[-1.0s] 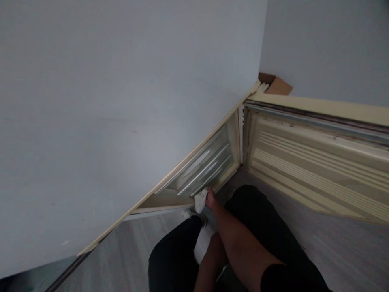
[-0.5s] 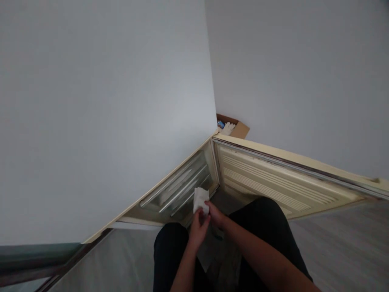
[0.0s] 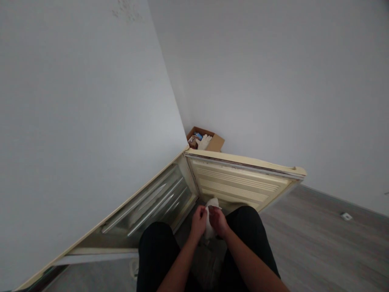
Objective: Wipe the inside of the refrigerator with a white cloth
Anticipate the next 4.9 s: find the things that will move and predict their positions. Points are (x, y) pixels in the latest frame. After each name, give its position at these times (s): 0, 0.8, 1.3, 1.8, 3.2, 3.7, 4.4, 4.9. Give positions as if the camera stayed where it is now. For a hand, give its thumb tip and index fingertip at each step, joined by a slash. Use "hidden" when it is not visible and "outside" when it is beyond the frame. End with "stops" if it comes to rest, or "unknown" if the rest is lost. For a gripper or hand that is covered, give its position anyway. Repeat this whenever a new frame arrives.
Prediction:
white cloth: (210, 217) (195, 241) (203, 226) (210, 213) hidden hidden (208, 184) (219, 190)
left hand: (207, 211)/(209, 213) (207, 242)/(210, 226) (216, 269)/(220, 247) (216, 159)/(214, 151) (216, 155)/(212, 149) (216, 157)/(212, 151) (219, 155)/(211, 153) (219, 153)/(212, 153)
right hand: (211, 210)/(209, 211) (202, 226)/(199, 228) unknown

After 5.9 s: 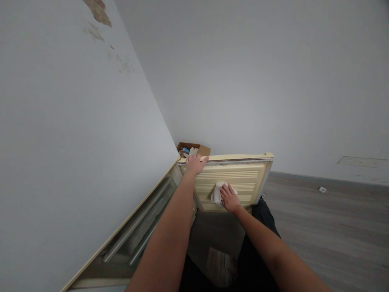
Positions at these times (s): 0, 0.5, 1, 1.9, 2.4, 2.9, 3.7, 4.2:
white cloth: (220, 192) (220, 193) (220, 193) (220, 194) (237, 189) (254, 175) (206, 181) (214, 192)

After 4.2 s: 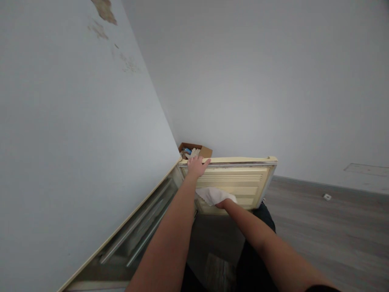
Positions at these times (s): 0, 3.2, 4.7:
white cloth: (215, 195) (251, 193) (208, 205)
right hand: (211, 198)/(208, 193) (251, 188)/(246, 185) (210, 202)/(206, 198)

